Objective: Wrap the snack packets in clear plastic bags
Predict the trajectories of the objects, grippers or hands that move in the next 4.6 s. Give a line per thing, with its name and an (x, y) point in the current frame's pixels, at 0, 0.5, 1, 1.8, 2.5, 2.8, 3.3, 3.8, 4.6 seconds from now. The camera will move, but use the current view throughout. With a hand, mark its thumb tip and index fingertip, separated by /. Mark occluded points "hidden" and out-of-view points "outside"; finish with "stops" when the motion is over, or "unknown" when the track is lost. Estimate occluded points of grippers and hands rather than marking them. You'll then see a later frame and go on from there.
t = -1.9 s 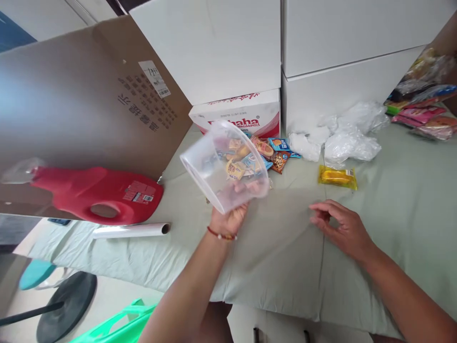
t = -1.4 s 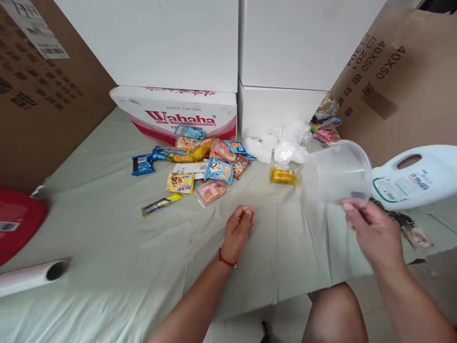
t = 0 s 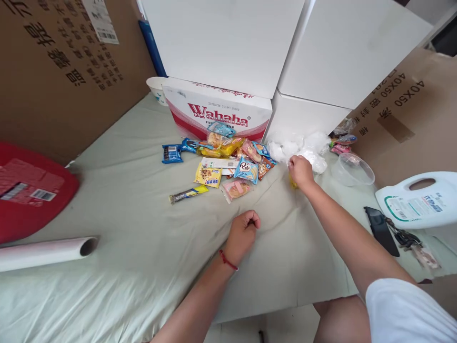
clear plastic wrap sheet: (294, 164) (255, 219) (260, 214) (271, 232) (271, 233) (272, 233) (273, 232) (264, 233) (266, 237)
left hand: (255, 230)/(258, 229) (252, 218)/(253, 221) (243, 210)/(238, 214) (264, 210)/(250, 219) (263, 222)/(254, 207) (264, 221)/(266, 222) (263, 220)/(264, 223) (227, 201)/(220, 207) (254, 213)/(242, 219)
right hand: (293, 163)/(289, 165) (261, 221)/(255, 220) (280, 211)/(282, 214) (285, 220)/(285, 226) (285, 219)/(286, 225) (282, 221)/(280, 212) (282, 221)/(282, 215) (296, 213)/(297, 216) (275, 234)/(274, 235)

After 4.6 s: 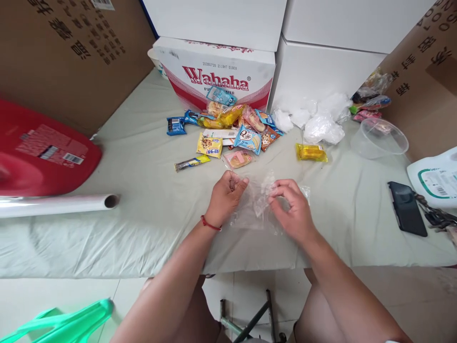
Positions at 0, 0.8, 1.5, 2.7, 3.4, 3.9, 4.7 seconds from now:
clear plastic wrap sheet: (261, 202) (260, 207) (262, 212) (266, 216) (265, 218) (267, 203) (266, 209)
left hand: (250, 179)/(239, 185) (243, 185)/(249, 184) (253, 196)/(253, 182) (226, 185)/(223, 174) (242, 193)/(250, 192) (210, 198)/(216, 204) (237, 206)/(241, 213)
right hand: (270, 199)/(270, 200) (290, 182)/(294, 185) (288, 199)/(286, 195) (245, 248)/(242, 229) (218, 253)/(212, 225) (249, 224)/(253, 228) (227, 251)/(240, 252)

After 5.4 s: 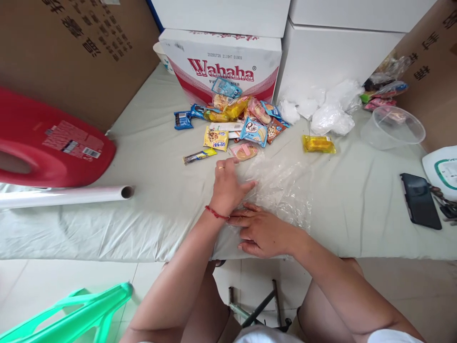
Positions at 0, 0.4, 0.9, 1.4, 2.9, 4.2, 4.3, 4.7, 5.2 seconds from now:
clear plastic wrap sheet: (275, 198) (269, 198) (264, 198) (262, 194) (261, 202) (250, 200) stops
pink snack packet: (244, 151) (244, 151) (244, 151) (244, 151) (244, 151) (239, 151) (239, 152) (249, 149) (261, 163)
left hand: (252, 183)/(240, 164) (235, 180)/(231, 170) (225, 162)/(216, 161) (228, 168)/(221, 164) (249, 180)/(247, 168) (216, 180)/(215, 166) (215, 181)/(218, 166) (230, 180)/(228, 166) (230, 179)/(228, 166)
right hand: (239, 248)/(244, 246) (236, 242)/(243, 241) (235, 240)/(241, 238) (232, 250)/(240, 244) unknown

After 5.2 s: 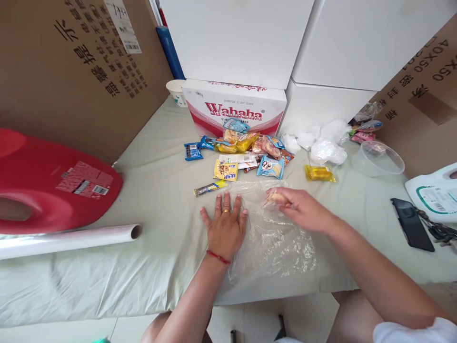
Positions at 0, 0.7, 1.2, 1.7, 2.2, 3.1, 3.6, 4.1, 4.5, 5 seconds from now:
clear plastic wrap sheet: (270, 232) (270, 232) (270, 232) (261, 235) (262, 237) (257, 235) stops
pink snack packet: (276, 197) (264, 215) (266, 207) (262, 214) (262, 214) (259, 213) (254, 214) (258, 215) stops
left hand: (243, 210)/(239, 196) (237, 209)/(233, 194) (238, 214)/(234, 196) (226, 212)/(227, 198) (240, 204)/(244, 199) (236, 207)/(236, 192) stops
right hand: (276, 203)/(266, 194) (267, 222)/(261, 208) (270, 208)/(263, 200) (219, 301)/(214, 263) (228, 323)/(214, 292) (267, 215)/(258, 205) (247, 238)/(251, 209) (271, 174)/(273, 158) (273, 171)/(276, 165) (262, 154)/(256, 149)

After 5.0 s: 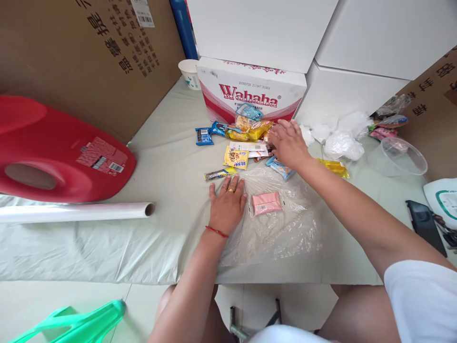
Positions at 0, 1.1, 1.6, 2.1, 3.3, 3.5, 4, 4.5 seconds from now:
clear plastic wrap sheet: (271, 220) (271, 220) (271, 220) (271, 220) (268, 220) (269, 218) (271, 217) (277, 230)
pink snack packet: (278, 139) (268, 199) (263, 200) (260, 200) (266, 199) (266, 199) (266, 199) (270, 214)
right hand: (275, 143)/(269, 138) (273, 210)/(273, 188) (268, 209)/(257, 194) (261, 212)/(257, 188) (308, 247)/(304, 245) (311, 248)/(307, 248) (315, 247)/(306, 244) (331, 260)/(324, 259)

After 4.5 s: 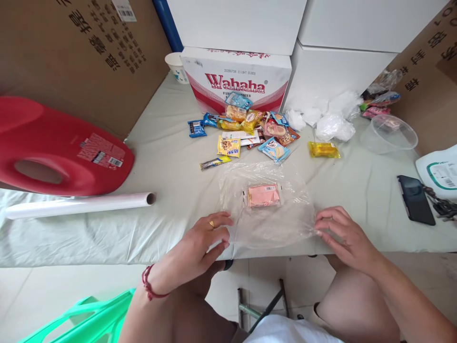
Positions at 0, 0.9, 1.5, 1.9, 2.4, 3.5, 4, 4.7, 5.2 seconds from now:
clear plastic wrap sheet: (268, 207) (265, 188) (265, 188) (265, 189) (259, 195) (260, 191) (258, 191) (264, 192) (267, 191)
left hand: (225, 239)/(226, 248) (229, 183)/(231, 180) (238, 175)/(236, 166) (243, 185)/(246, 187) (238, 196)/(241, 195) (237, 182)/(236, 192) (228, 195)/(227, 200) (272, 221)/(287, 216) (253, 192)/(255, 188)
right hand: (320, 231)/(314, 231) (297, 176)/(296, 176) (263, 181)/(264, 179) (263, 183)/(262, 184) (262, 188)/(261, 194) (264, 184)/(262, 188) (263, 183)/(269, 190) (262, 186)/(268, 192) (280, 197)/(277, 190)

